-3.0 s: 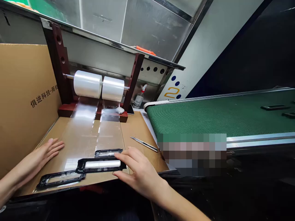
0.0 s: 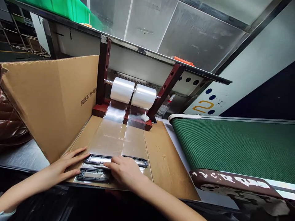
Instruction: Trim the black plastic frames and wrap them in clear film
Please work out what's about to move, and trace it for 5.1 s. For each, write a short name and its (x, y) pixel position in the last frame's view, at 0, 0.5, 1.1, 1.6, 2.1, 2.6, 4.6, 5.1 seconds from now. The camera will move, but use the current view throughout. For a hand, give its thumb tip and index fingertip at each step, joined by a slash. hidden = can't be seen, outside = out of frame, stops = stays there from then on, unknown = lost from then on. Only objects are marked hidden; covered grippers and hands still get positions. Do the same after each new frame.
black plastic frame: (94, 175) (94, 175) (95, 175) (89, 210) outside outside hidden hidden
white utility knife: (158, 162) (160, 164) (166, 163) stops
left hand: (79, 168)/(88, 154) (75, 170)/(83, 152) (88, 193)/(92, 188) (85, 213)/(87, 195) outside outside unknown
right hand: (110, 169)/(105, 165) (163, 167)/(156, 160) (111, 184)/(110, 168) outside/(106, 197) outside outside (140, 171)/(141, 153) (140, 171)/(140, 151)

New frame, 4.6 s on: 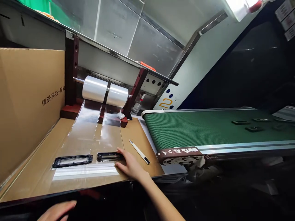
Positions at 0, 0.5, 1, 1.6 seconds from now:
black plastic frame: (111, 157) (110, 157) (110, 157) (110, 170)
right hand: (118, 164)/(117, 148) (117, 164)/(116, 145) (118, 159)/(116, 145) (120, 175)/(117, 159)

